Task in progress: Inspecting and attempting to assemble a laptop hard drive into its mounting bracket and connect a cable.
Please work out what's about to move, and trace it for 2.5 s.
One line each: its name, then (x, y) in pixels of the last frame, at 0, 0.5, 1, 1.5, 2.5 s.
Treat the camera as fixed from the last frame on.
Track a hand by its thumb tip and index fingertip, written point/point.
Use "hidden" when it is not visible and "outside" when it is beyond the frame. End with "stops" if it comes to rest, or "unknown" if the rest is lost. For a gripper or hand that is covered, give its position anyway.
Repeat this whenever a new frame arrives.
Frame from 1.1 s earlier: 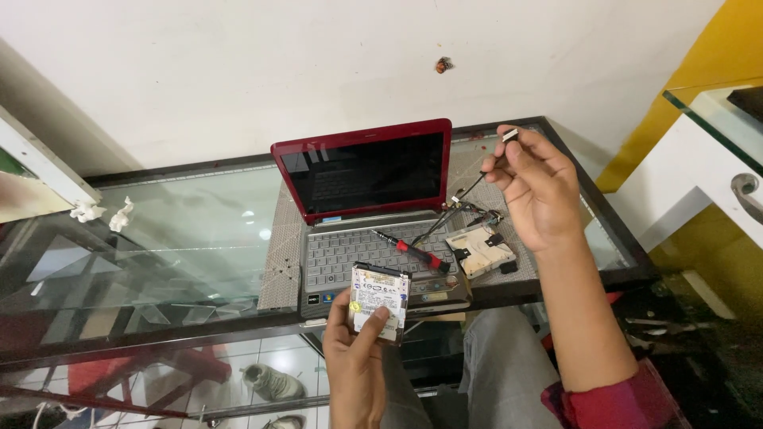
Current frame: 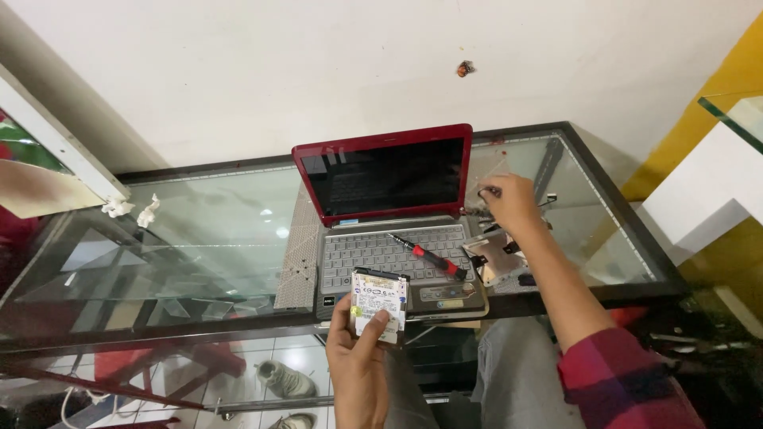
black cable with connectors: (545, 205) (545, 205) (545, 205) (545, 205) (541, 228)
gray flat ribbon cable: (488, 191) (515, 175) (560, 165) (607, 97) (486, 171)
right hand: (482, 193)/(477, 183) (534, 165)/(541, 157) (593, 171)/(608, 177) (648, 103)/(659, 110) (536, 244)/(542, 232)

